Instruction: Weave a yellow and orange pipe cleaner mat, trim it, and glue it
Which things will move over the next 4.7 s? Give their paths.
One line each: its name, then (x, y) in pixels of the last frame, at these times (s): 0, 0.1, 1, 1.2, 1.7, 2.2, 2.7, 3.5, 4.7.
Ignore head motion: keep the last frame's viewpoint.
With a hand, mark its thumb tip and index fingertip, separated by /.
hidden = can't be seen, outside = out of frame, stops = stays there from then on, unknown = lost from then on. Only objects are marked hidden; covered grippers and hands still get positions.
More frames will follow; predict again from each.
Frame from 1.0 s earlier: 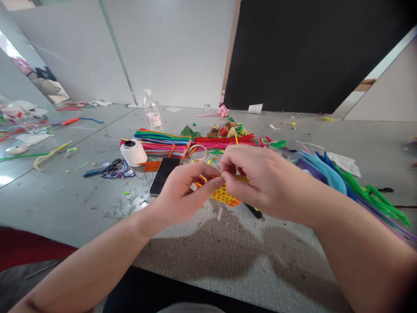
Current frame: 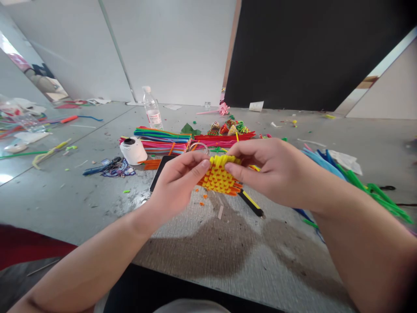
yellow and orange woven pipe cleaner mat: (220, 177) (220, 178) (228, 190) (218, 185) (211, 184) (219, 187) (224, 169) (224, 154) (218, 150)
left hand: (215, 163)/(213, 164) (214, 162)/(213, 162) (225, 186)/(224, 187) (227, 189)/(222, 183) (221, 185)/(218, 180) (223, 186)/(220, 182) (212, 167)/(208, 169) (212, 165)/(209, 159) (209, 162)/(198, 160)
right hand: (226, 167)/(232, 176) (225, 168)/(228, 176) (231, 183)/(234, 187) (227, 180)/(229, 186) (222, 175)/(222, 181) (227, 177)/(225, 181) (222, 157)/(225, 141) (220, 149)/(233, 126) (209, 170)/(206, 162)

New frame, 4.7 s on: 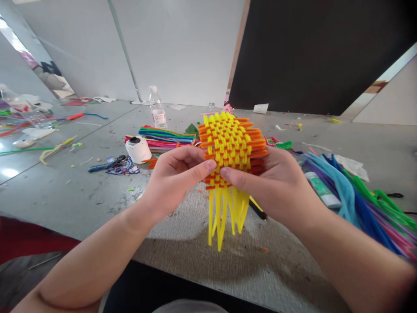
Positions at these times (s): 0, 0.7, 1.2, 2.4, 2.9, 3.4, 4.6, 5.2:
yellow and orange woven pipe cleaner mat: (228, 152) (232, 151) (229, 163) (242, 155) (241, 147) (242, 146) (226, 158) (215, 188)
left hand: (219, 163)/(207, 162) (223, 174)/(213, 159) (210, 157)/(205, 160) (227, 174)/(216, 168) (229, 177)/(218, 172) (233, 182)/(218, 172) (217, 161)/(205, 143) (223, 171)/(223, 166)
right hand: (218, 171)/(215, 164) (218, 170)/(214, 158) (221, 163)/(214, 150) (235, 140)/(237, 138) (225, 156)/(233, 150) (226, 154)/(234, 150) (239, 147)/(219, 169) (225, 157)/(225, 152)

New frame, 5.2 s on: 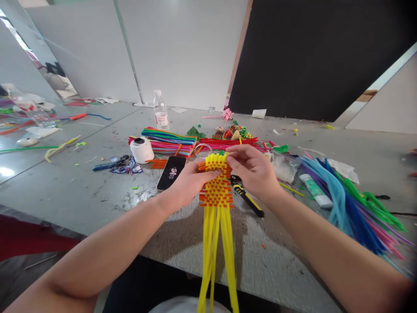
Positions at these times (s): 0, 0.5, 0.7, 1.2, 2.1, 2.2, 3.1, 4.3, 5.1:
yellow and orange woven pipe cleaner mat: (216, 186) (212, 189) (211, 187) (211, 187) (204, 171) (203, 171) (202, 168) (217, 183) (214, 181)
left hand: (225, 170)/(224, 166) (224, 172)/(222, 171) (222, 169)/(221, 168) (220, 167)/(219, 166) (205, 161)/(199, 157) (203, 160)/(198, 156) (204, 163)/(196, 162) (222, 177)/(220, 171) (220, 175)/(216, 167)
right hand: (226, 157)/(226, 152) (222, 167)/(225, 162) (220, 179)/(221, 160) (216, 179)/(217, 173) (210, 183)/(211, 185) (211, 184)/(213, 186) (205, 186)/(211, 192) (216, 178)/(219, 168) (218, 182)/(216, 175)

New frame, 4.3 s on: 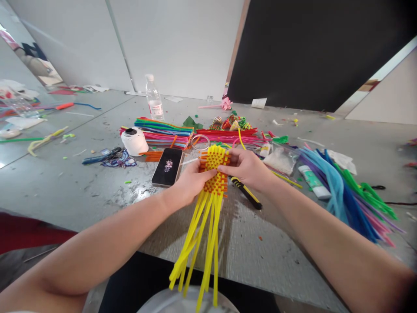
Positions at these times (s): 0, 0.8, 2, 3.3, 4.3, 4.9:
yellow and orange woven pipe cleaner mat: (214, 176) (212, 173) (212, 181) (213, 181) (212, 190) (213, 189)
left hand: (220, 170)/(218, 163) (218, 168)/(214, 159) (221, 166)/(220, 164) (218, 160)/(217, 157) (229, 182)/(222, 169) (228, 175)/(224, 172)
right hand: (214, 171)/(217, 160) (216, 174)/(214, 167) (219, 169)/(221, 164) (219, 166)/(224, 161) (223, 167)/(223, 168) (223, 167)/(224, 168)

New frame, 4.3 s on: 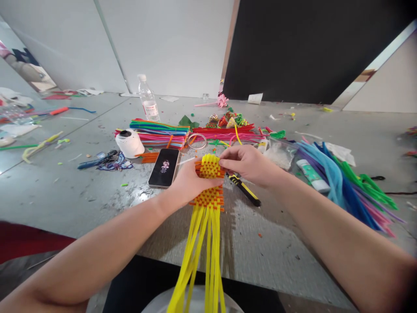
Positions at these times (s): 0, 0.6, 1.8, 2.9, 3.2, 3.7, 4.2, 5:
yellow and orange woven pipe cleaner mat: (208, 189) (210, 188) (207, 189) (212, 191) (206, 196) stops
black and yellow pliers: (237, 180) (237, 180) (237, 180) (253, 168) (260, 174) (252, 180) stops
left hand: (225, 180)/(218, 167) (224, 173)/(220, 170) (219, 178)/(217, 175) (220, 171)/(220, 170) (221, 181)/(219, 181) (222, 180)/(221, 184) (225, 182)/(224, 181) (225, 182)/(225, 182)
right hand: (218, 165)/(219, 166) (219, 165)/(220, 166) (212, 169)/(214, 169) (260, 179)/(255, 169) (267, 185)/(253, 171) (260, 191)/(249, 183) (260, 194)/(248, 185) (257, 192)/(250, 187)

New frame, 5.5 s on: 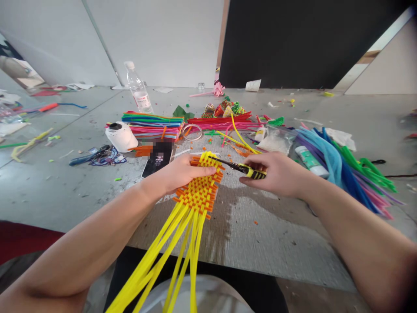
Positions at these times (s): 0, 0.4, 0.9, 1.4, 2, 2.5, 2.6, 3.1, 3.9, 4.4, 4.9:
yellow and orange woven pipe cleaner mat: (199, 190) (198, 189) (198, 189) (202, 194) (206, 196) (206, 197) (206, 197) (211, 177) (208, 175) stops
black and yellow pliers: (248, 170) (247, 171) (248, 169) (248, 171) (245, 172) (246, 173) (246, 173) (249, 156) (241, 162) stops
left hand: (220, 171)/(219, 172) (221, 170)/(217, 172) (220, 171)/(216, 173) (224, 177)/(220, 178) (226, 178)/(224, 180) (228, 179)/(225, 181) (227, 180)/(225, 180) (216, 166)/(213, 156) (168, 158)/(156, 150) (176, 159)/(161, 144) (157, 169)/(153, 159)
right hand: (240, 179)/(247, 176) (239, 179)/(250, 178) (238, 178)/(255, 177) (247, 179)/(247, 176) (246, 182)/(242, 178) (249, 181)/(246, 179) (249, 181)/(246, 180) (242, 165)/(251, 165) (239, 171)/(245, 167) stops

